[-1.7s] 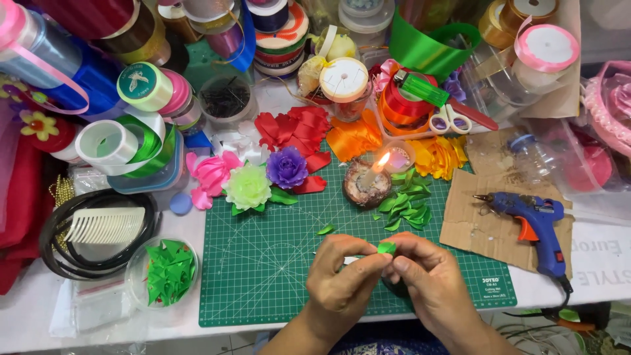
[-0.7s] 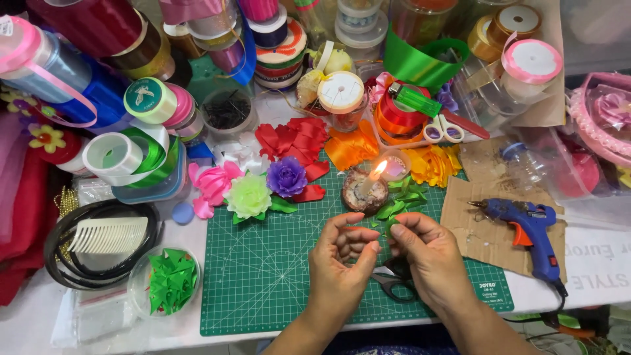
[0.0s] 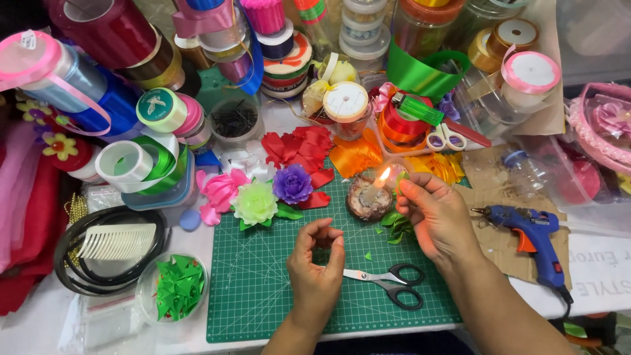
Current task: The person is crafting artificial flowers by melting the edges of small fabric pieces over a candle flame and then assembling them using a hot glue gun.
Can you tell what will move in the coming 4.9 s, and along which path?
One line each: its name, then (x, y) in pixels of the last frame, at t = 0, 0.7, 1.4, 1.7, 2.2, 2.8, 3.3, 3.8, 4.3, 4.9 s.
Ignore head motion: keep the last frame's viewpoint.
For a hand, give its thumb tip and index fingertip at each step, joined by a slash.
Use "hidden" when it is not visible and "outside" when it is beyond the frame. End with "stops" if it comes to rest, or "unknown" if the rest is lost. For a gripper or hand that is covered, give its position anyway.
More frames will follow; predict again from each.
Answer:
green ribbon leaf: (401, 179) (395, 176) (387, 185) (369, 215) (362, 247) (378, 220) (389, 190) (391, 184) (398, 175) hidden
left hand: (339, 240)/(331, 222) (341, 240)/(333, 222) (342, 240)/(334, 222) (352, 243)/(340, 220) (357, 250)/(348, 222) (350, 242)/(338, 218) (344, 240)/(334, 219) (344, 241)/(335, 219) (341, 239)/(332, 219) (335, 252)/(328, 236)
right hand: (402, 184)/(406, 181) (397, 183)/(401, 180) (389, 191)/(391, 190) (372, 219)/(378, 215) (365, 245)/(370, 235) (380, 224)/(380, 225) (390, 195)/(392, 200) (392, 189)/(393, 191) (399, 179)/(399, 180) (427, 207)/(426, 183)

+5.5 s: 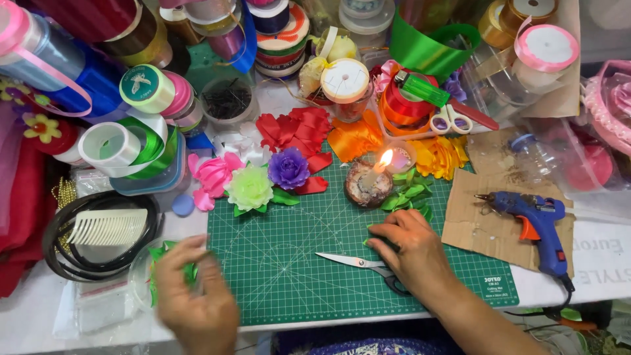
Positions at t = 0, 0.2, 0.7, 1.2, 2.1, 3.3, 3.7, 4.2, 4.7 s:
green ribbon leaf: (189, 272) (92, 275) hidden hidden hidden hidden hidden (368, 238) (381, 242)
black-handled scissors: (375, 265) (375, 265) (375, 265) (375, 265) (375, 265) (408, 295) (422, 306) (413, 294) (404, 288)
clear round tub of green ribbon pieces: (164, 273) (164, 273) (170, 276) (178, 275) (361, 236) stops
left hand: (202, 256)/(204, 255) (102, 277)/(98, 284) (145, 268)/(140, 269) (155, 274)/(151, 278) (343, 226)/(338, 227) (350, 234)/(350, 229) (355, 232)/(354, 226) (373, 239)/(373, 237) (384, 244)/(379, 247)
right hand: (368, 244)/(371, 227) (370, 241)/(372, 223) (364, 251)/(363, 225) (361, 240)/(366, 237) (367, 233)/(365, 229) (447, 307)/(439, 285) (457, 325)/(455, 305) (419, 341)/(413, 314) (406, 324)/(397, 305)

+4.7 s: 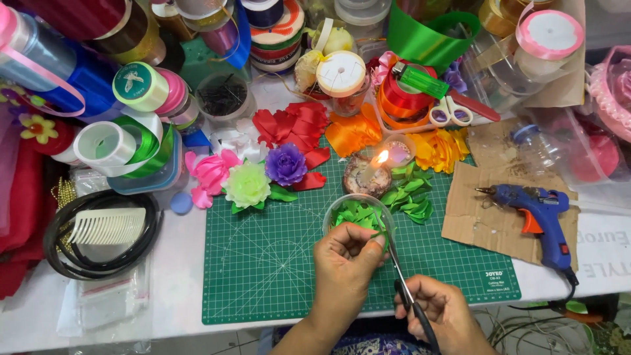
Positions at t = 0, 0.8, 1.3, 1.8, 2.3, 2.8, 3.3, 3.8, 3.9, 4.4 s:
green ribbon leaf: (380, 237) (380, 238) (379, 238) (373, 239) (370, 238) (369, 239) (370, 243) (368, 242) (367, 240) (359, 233)
left hand: (382, 239)/(378, 242) (382, 239)/(378, 244) (382, 241)/(376, 243) (376, 242)/(372, 245) (372, 240)/(367, 245) (371, 242)/(367, 249) (372, 247)/(362, 255) (368, 243)/(365, 246) (367, 243)/(365, 245) (362, 237)/(355, 237)
right hand: (406, 319)/(397, 300) (408, 313)/(396, 301) (410, 318)/(404, 305) (408, 318)/(410, 308) (407, 317)/(413, 308) (411, 323)/(414, 306) (411, 317)/(417, 305) (412, 317)/(421, 306) stops

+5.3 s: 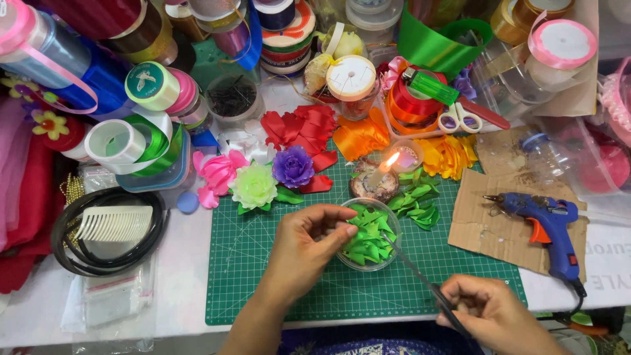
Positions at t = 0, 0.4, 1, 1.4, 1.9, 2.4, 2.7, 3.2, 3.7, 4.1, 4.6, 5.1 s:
green ribbon leaf: (354, 222) (330, 182) (348, 164) hidden hidden hidden hidden hidden hidden hidden hidden (347, 228)
black-handled scissors: (430, 286) (444, 293) (412, 266) stops
left hand: (355, 228)/(356, 217) (323, 179)/(325, 180) (339, 164)/(348, 161) (349, 179)/(352, 162) (351, 178)/(352, 171) (353, 178)/(351, 177) (353, 178)/(352, 176) (352, 179)/(350, 179) (350, 175)/(347, 182) (348, 176)/(345, 180) (341, 176)/(340, 182) (343, 226)/(347, 227)
right hand: (439, 314)/(439, 311) (475, 312)/(478, 293) (416, 217)/(410, 211) (398, 208)/(397, 205) (405, 208)/(408, 209) (398, 206)/(397, 204) (396, 207)/(399, 208) (423, 193)/(420, 197) (382, 236)/(377, 226) (386, 229)/(382, 221) (388, 226)/(385, 220) (388, 225)/(385, 220)

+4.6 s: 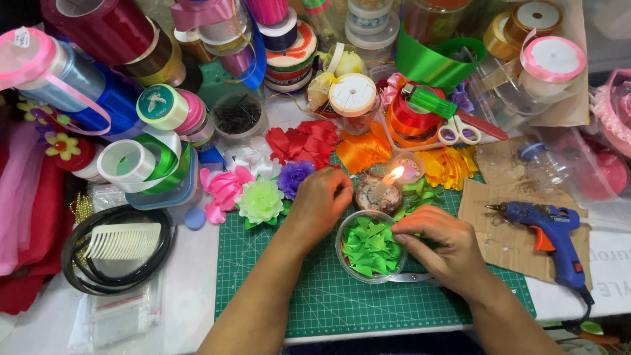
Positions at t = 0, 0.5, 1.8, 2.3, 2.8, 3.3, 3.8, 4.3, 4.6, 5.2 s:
green ribbon leaf: hidden (355, 241) (398, 248) (400, 239) (398, 234) (400, 229) (412, 174) (409, 170) (404, 171) (399, 177)
left hand: (347, 190)/(346, 196) (351, 239)/(355, 240) (392, 246)/(397, 216) (396, 245)/(398, 212) (393, 237)/(395, 209) (394, 230)/(393, 207) (358, 190)/(348, 166) (359, 189)/(350, 166) stops
right hand: (396, 238)/(392, 232) (396, 237)/(392, 232) (407, 244)/(399, 244) (403, 247)/(401, 236) (401, 239)/(398, 235) (404, 230)/(403, 224) (413, 178)/(411, 179) (408, 175)/(407, 173) (405, 175)/(406, 173) (403, 179)/(400, 178)

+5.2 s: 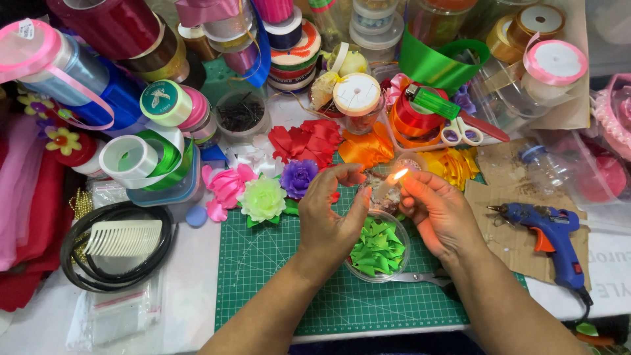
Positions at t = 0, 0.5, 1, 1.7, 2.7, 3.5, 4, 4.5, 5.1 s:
green ribbon leaf: (403, 177) (400, 181) (396, 186) (395, 230) (409, 194) (400, 184) (403, 181) (409, 175) (410, 225)
left hand: (366, 189)/(359, 168) (366, 189)/(359, 168) (367, 189)/(360, 168) (390, 230)/(396, 200) (363, 198)/(356, 171) (357, 194)/(352, 168) (357, 193)/(353, 168) (357, 193)/(352, 167) (402, 228)/(399, 206)
right hand: (407, 179)/(405, 178) (405, 185)/(402, 183) (398, 190)/(394, 188) (398, 231)/(395, 226) (410, 200)/(409, 206) (399, 185)/(412, 202) (402, 182)/(415, 199) (406, 179)/(411, 190) (412, 227)/(410, 226)

